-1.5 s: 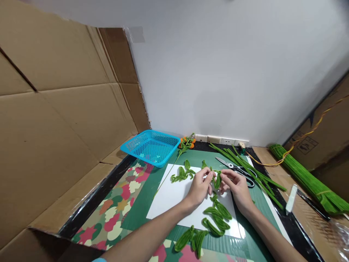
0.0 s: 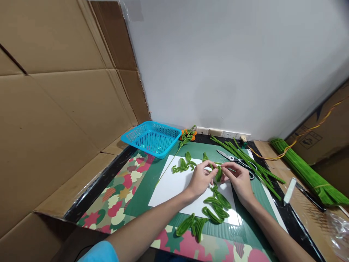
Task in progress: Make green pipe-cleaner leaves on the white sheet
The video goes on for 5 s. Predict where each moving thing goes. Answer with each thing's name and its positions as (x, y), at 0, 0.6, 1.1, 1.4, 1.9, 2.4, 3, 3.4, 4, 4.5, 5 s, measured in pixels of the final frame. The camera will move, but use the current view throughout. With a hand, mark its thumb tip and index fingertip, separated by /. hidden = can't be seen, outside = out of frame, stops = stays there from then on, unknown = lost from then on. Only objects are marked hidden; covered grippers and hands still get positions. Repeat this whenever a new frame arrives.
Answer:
green pipe-cleaner leaf: (219, 173) (217, 174) (216, 172) (216, 171) (217, 173) (211, 172) (215, 168) (217, 170) (220, 167) (219, 167) (218, 169)
left hand: (220, 169)/(217, 168) (221, 170)/(218, 170) (218, 166)/(214, 165) (218, 165)/(213, 163) (219, 167)/(215, 164) (216, 164)/(214, 165) (218, 162)/(216, 160) (221, 165)/(217, 162) (219, 162)/(215, 162) (219, 165)/(215, 161) (219, 164)/(218, 161)
right hand: (221, 168)/(221, 168) (219, 170)/(219, 170) (219, 167)/(219, 168) (218, 169)/(217, 169) (217, 170)/(217, 170) (213, 172)/(212, 169) (216, 169)/(214, 167) (217, 169)/(215, 166) (222, 163)/(220, 163) (219, 165)/(216, 162) (219, 165)/(218, 163)

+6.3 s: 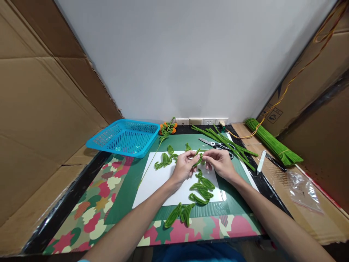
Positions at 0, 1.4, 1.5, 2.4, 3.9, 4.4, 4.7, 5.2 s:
left hand: (202, 155)/(200, 158) (204, 159)/(200, 162) (203, 159)/(200, 162) (203, 157)/(200, 162) (208, 161)/(204, 164) (206, 158)/(203, 162) (204, 157)/(200, 161) (203, 156)/(200, 160)
right hand: (202, 156)/(201, 158) (201, 157)/(201, 159) (201, 156)/(201, 159) (202, 156)/(202, 157) (211, 154)/(202, 150) (208, 157)/(203, 157) (207, 157)/(203, 156) (206, 160)/(205, 163)

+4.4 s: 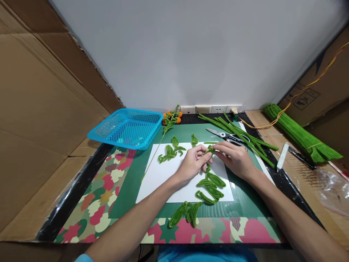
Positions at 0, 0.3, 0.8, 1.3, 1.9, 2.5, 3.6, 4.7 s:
right hand: (217, 151)/(211, 150) (216, 151)/(211, 149) (215, 154)/(213, 157) (214, 155)/(213, 156) (214, 156)/(216, 161) (212, 156)/(213, 159) stops

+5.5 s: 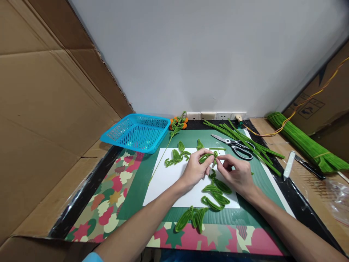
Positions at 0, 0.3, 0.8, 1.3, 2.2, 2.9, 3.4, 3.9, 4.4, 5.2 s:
green pipe-cleaner leaf: (208, 157) (208, 156) (207, 157) (208, 158) (205, 160) (211, 164) (205, 162) (207, 172) (207, 176) (211, 168)
left hand: (217, 155)/(215, 156) (214, 154)/(213, 156) (216, 156)/(217, 159) (217, 156)/(216, 161) (217, 162)/(216, 164) (209, 168)/(215, 168) (213, 161)/(211, 169) (214, 170)/(211, 177) (216, 172)/(215, 181) (209, 170)/(214, 172)
right hand: (218, 161)/(217, 161) (221, 160)/(216, 158) (222, 159)/(212, 154) (222, 159)/(213, 155) (224, 161)/(213, 161) (213, 161)/(217, 169) (214, 158)/(214, 165) (222, 168)/(216, 169) (219, 170)/(215, 173) (210, 161)/(215, 173)

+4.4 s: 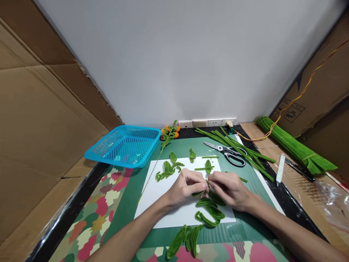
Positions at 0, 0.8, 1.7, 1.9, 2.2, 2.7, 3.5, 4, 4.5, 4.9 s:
green pipe-cleaner leaf: (201, 191) (204, 181) (203, 189) (204, 187) (202, 185) (206, 181) (207, 178) (210, 176) (210, 178) (209, 179)
left hand: (209, 186)/(209, 195) (202, 183)/(208, 185) (208, 188)/(203, 200) (210, 190)/(208, 204) (210, 191)/(207, 203) (209, 177)/(209, 189) (214, 184)/(205, 184) (213, 180)/(211, 185) (210, 183)/(204, 192) (210, 182)/(203, 191)
right hand: (213, 183)/(208, 187) (203, 174)/(209, 186) (212, 190)/(212, 195) (213, 193)/(214, 200) (212, 192)/(215, 201) (212, 179)/(214, 186) (210, 172)/(218, 185) (211, 170)/(220, 185) (210, 171)/(219, 186) (209, 174)/(223, 188)

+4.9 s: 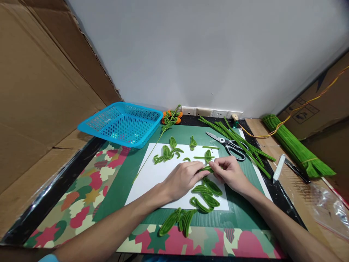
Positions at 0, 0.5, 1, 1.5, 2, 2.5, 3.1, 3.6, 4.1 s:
left hand: (208, 171)/(200, 179) (208, 171)/(199, 183) (207, 167)/(200, 180) (210, 173)/(204, 183) (211, 173)/(207, 174) (213, 172)/(208, 171) (210, 169)/(204, 171) (211, 168)/(204, 170) (212, 171)/(207, 171)
right hand: (208, 163)/(220, 179) (207, 167)/(221, 181) (207, 169)/(209, 171) (208, 169)/(210, 173) (207, 169)/(210, 173) (210, 166)/(211, 171) (208, 167)/(209, 172) (207, 167)/(211, 174) (209, 168)/(213, 175)

